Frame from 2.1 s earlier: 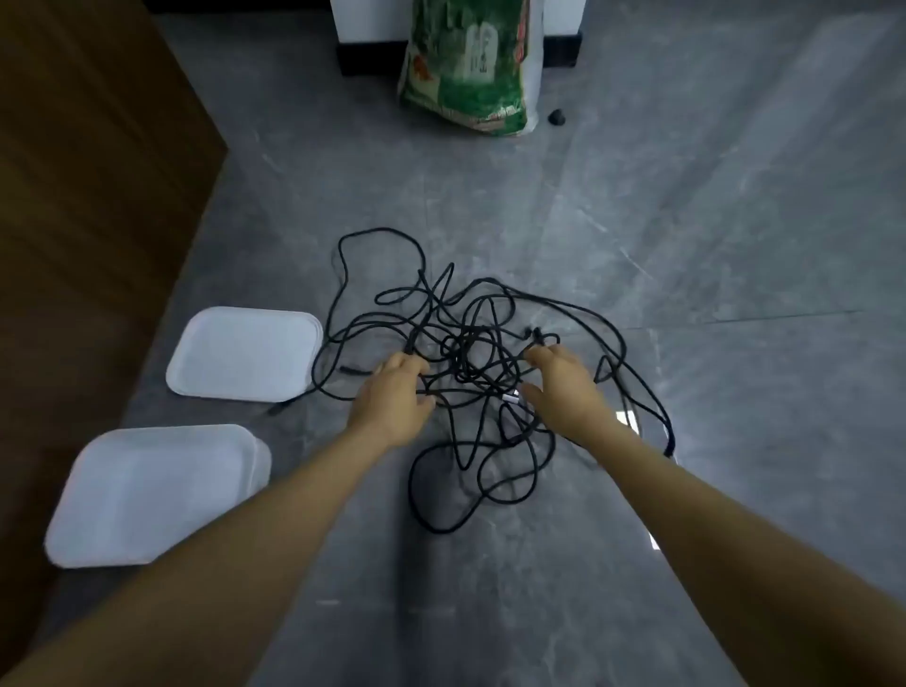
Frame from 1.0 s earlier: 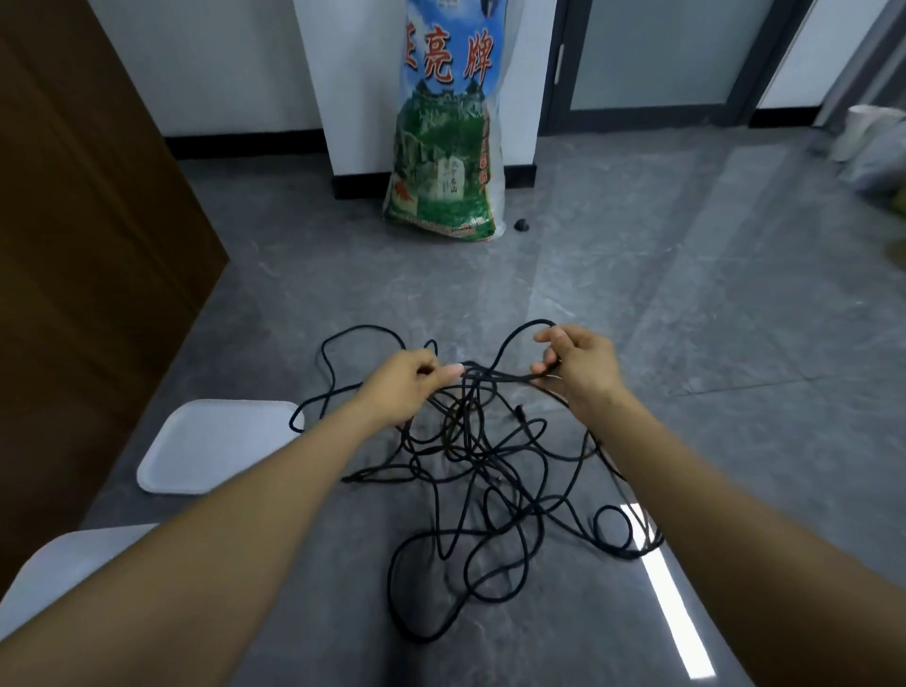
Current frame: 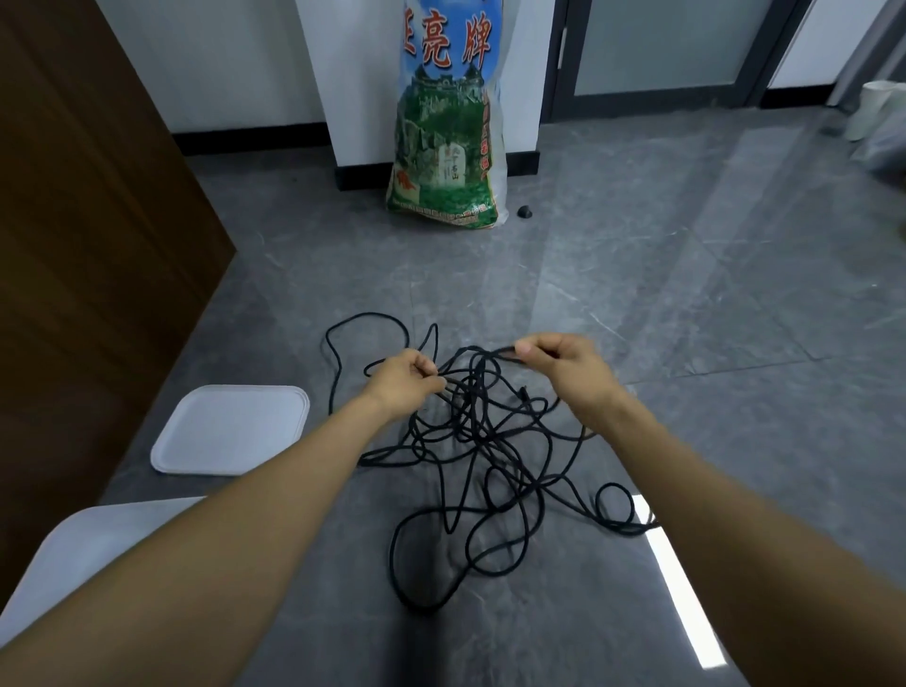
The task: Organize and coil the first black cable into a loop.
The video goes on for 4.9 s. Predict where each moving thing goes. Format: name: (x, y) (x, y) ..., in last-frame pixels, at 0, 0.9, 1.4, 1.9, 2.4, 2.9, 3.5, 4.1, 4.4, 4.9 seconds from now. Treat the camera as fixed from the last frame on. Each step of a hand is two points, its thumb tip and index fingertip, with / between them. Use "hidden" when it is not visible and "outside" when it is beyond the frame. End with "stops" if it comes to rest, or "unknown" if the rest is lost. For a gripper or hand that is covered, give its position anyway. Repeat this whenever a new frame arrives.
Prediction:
black USB cable: (484, 357) (449, 378) (468, 269) hidden hidden hidden hidden hidden hidden hidden
tangle of black cables: (478, 432) (472, 439) (466, 391) (466, 391) (466, 391) hidden hidden hidden hidden hidden
left hand: (447, 377)/(439, 372) (405, 377)/(413, 382) (394, 251)/(396, 288) unknown
right hand: (513, 344)/(501, 353) (487, 378)/(476, 373) (542, 288)/(527, 305) unknown

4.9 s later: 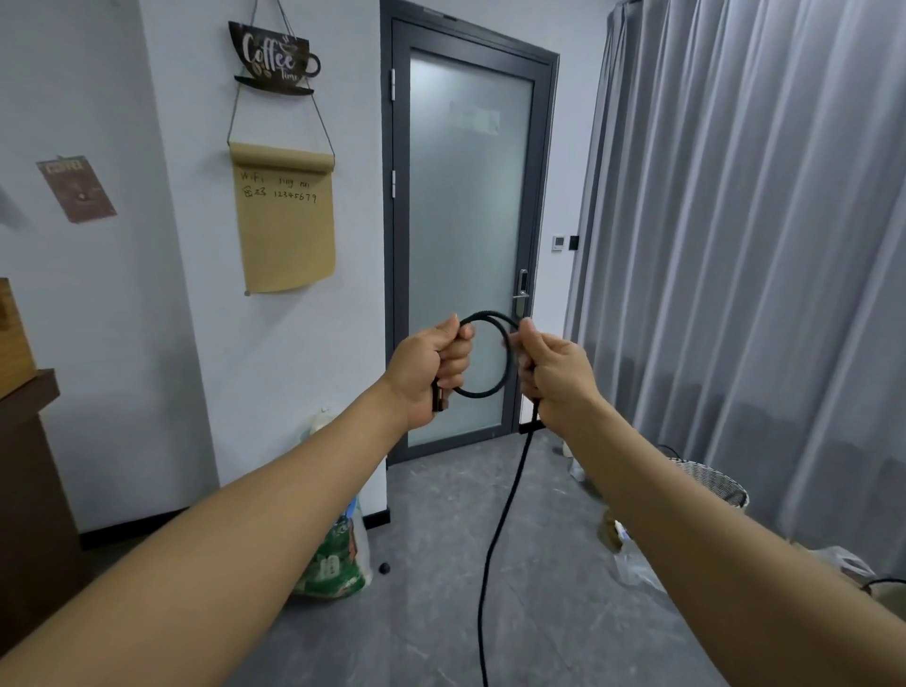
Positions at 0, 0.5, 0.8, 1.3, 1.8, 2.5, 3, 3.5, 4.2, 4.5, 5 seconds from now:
black USB cable: (484, 354) (429, 327) (444, 334) (452, 380) (380, 353) (465, 370) (449, 391) (362, 358) (453, 375) (455, 392) (390, 362)
left hand: (456, 315)/(468, 338) (381, 293)/(398, 306) (435, 311)/(447, 333) (456, 336)/(454, 369) (348, 318)/(357, 336) (448, 328)/(462, 357) (460, 344)/(433, 371) (342, 319)/(328, 342) (440, 322)/(455, 355) (465, 342)/(446, 373) (371, 313)/(358, 347)
right hand: (523, 319)/(506, 342) (510, 375)/(498, 383) (445, 353)/(435, 359) (501, 337)/(508, 343) (548, 372)/(543, 374) (454, 328)/(456, 336) (490, 339)/(501, 353) (534, 357)/(533, 367) (433, 338)/(447, 356) (467, 344)/(479, 354) (525, 370)/(520, 377)

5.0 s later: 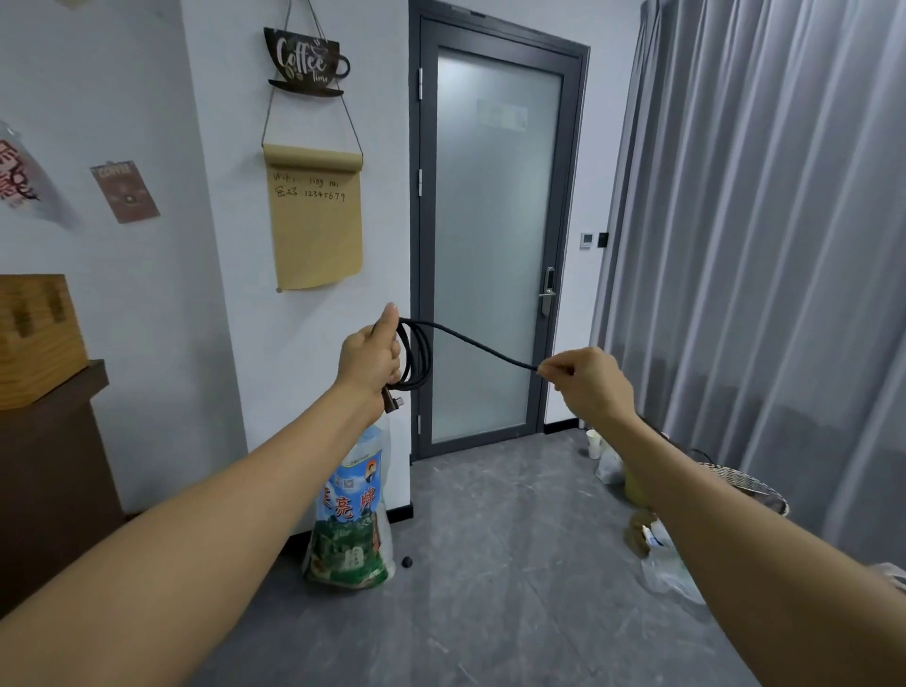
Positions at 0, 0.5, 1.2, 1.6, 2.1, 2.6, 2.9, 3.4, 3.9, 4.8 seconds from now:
black USB cable: (412, 354) (462, 374) (456, 395) (460, 379) (462, 382) (450, 390) (447, 385) (446, 382) (427, 369) (453, 363)
left hand: (394, 305)/(381, 338) (460, 328)/(470, 366) (452, 345)/(419, 372) (434, 325)/(418, 365) (445, 332)/(423, 365) (449, 340)/(430, 376) (441, 332)/(420, 369) (435, 330)/(415, 364) (417, 323)/(413, 354) (424, 320)/(410, 363)
right hand: (548, 364)/(543, 371) (456, 357)/(469, 368) (512, 357)/(505, 357) (478, 382)/(462, 384) (456, 376)/(456, 376) (443, 388)/(446, 397) (448, 375)/(441, 379) (465, 385)/(483, 406) (480, 353)/(477, 379) (469, 357)/(464, 383)

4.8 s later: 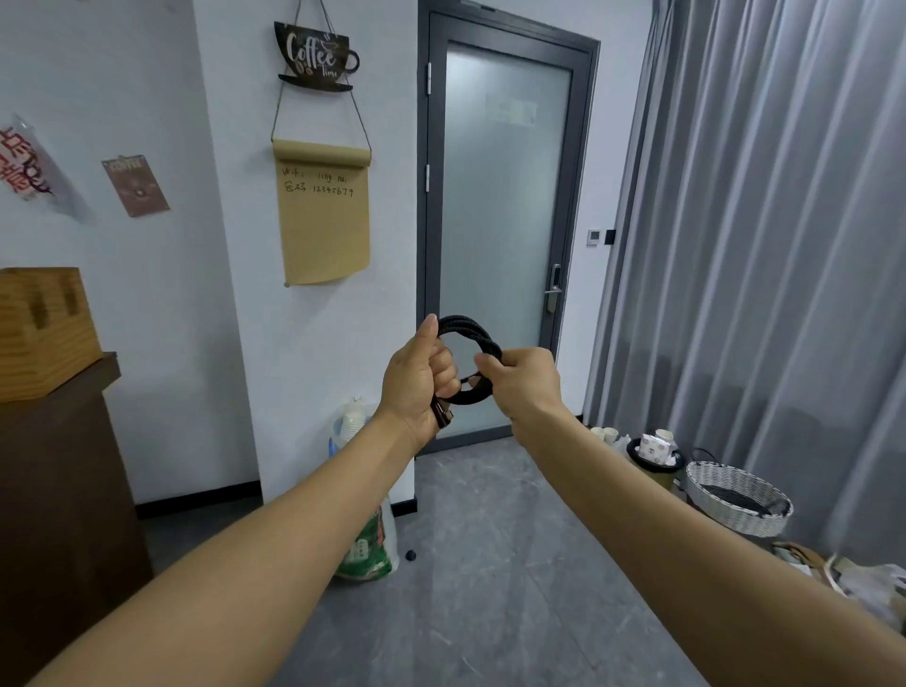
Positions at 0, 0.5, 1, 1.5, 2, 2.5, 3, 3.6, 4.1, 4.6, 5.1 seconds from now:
black USB cable: (464, 360) (469, 368) (479, 366) (458, 368) (465, 359) (481, 362) (479, 359) (492, 363) (490, 367) (488, 387) (469, 367)
left hand: (436, 317)/(422, 360) (441, 323)/(439, 362) (459, 320)/(458, 361) (427, 330)/(434, 368) (422, 333)/(444, 367) (455, 341)/(457, 361) (447, 345)/(472, 366) (456, 342)/(482, 371) (458, 355)/(484, 378) (472, 390)/(479, 400) (459, 376)/(469, 382)
right hand: (479, 354)/(474, 380) (484, 360)/(472, 372) (474, 383)/(481, 381) (499, 386)/(512, 407) (475, 369)/(472, 396) (505, 370)/(498, 371) (509, 356)/(502, 363) (518, 360)/(509, 365) (514, 351)/(501, 363) (516, 370)/(506, 387) (515, 405)/(511, 419)

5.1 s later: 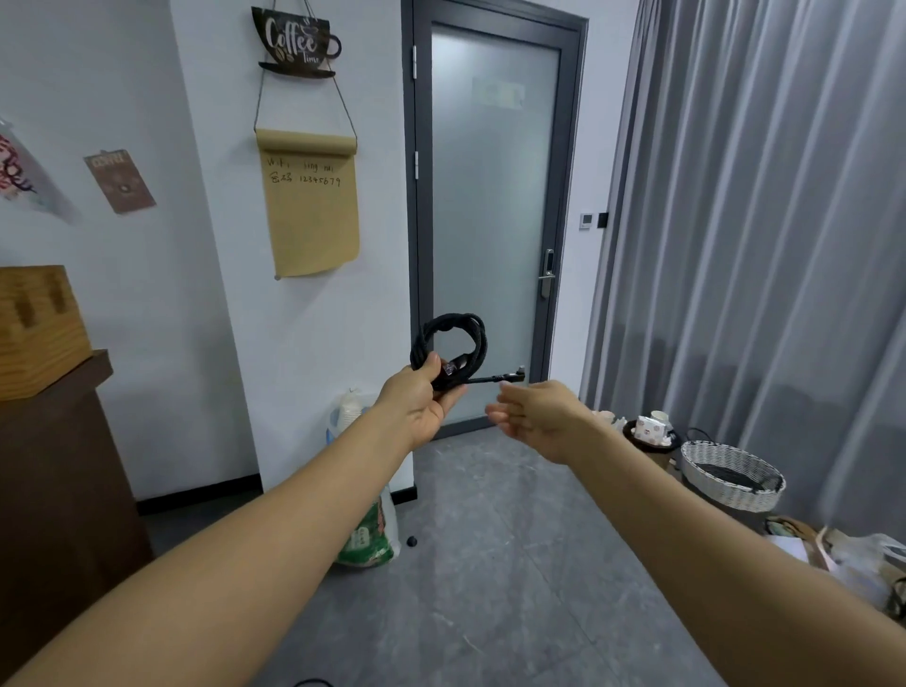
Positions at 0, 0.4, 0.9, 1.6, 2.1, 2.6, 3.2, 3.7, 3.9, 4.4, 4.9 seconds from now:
black USB cable: (452, 350) (449, 345) (452, 351) (468, 349) (485, 350) (484, 352) (483, 359) (484, 365) (490, 383) (490, 400) (485, 393)
left hand: (442, 359)/(452, 365) (442, 353)/(451, 358) (440, 359)/(444, 363) (467, 364)/(468, 360) (481, 362)/(484, 356) (476, 362)/(479, 358) (468, 356)/(475, 359) (471, 363)/(475, 363) (478, 378)/(482, 378) (486, 414)/(487, 414) (456, 388)/(470, 402)
right hand: (498, 386)/(495, 400) (499, 350)/(494, 360) (487, 340)/(483, 348) (483, 346)/(487, 342) (492, 339)/(488, 333) (495, 348)/(501, 360) (481, 386)/(502, 358) (513, 353)/(524, 333) (502, 378)/(509, 381) (503, 407)/(504, 404) (492, 402)/(495, 402)

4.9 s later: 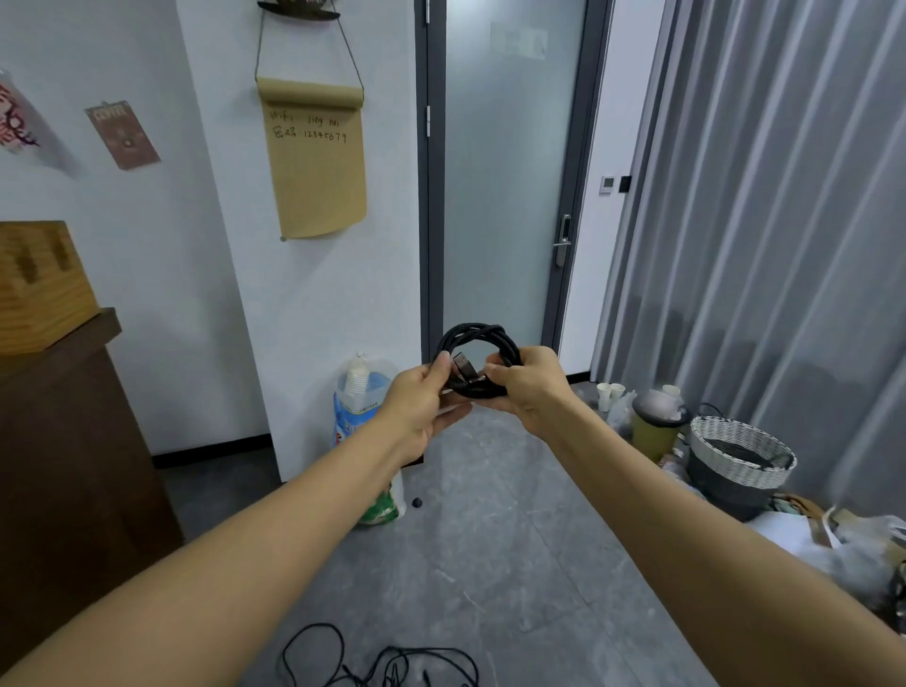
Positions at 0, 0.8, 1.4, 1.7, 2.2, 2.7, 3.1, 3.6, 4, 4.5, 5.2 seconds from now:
black USB cable: (478, 360) (486, 362) (477, 368) (472, 377) (490, 377) (478, 378) (441, 420) (314, 526) (260, 649) outside outside
left hand: (449, 353)/(463, 368) (474, 358)/(468, 365) (472, 373)/(456, 384) (462, 383)/(445, 391) (475, 378)/(461, 382) (459, 376)/(456, 383) (434, 413)/(432, 409) (306, 543)/(303, 532) (223, 662)/(220, 648) outside outside
right hand: (486, 369)/(488, 369) (491, 381)/(491, 374) (492, 378)/(495, 370) (485, 395)/(481, 386) (499, 387)/(489, 391) (488, 373)/(478, 402) (460, 409)/(451, 442) (330, 521)/(326, 532) (273, 648)/(272, 659) outside outside

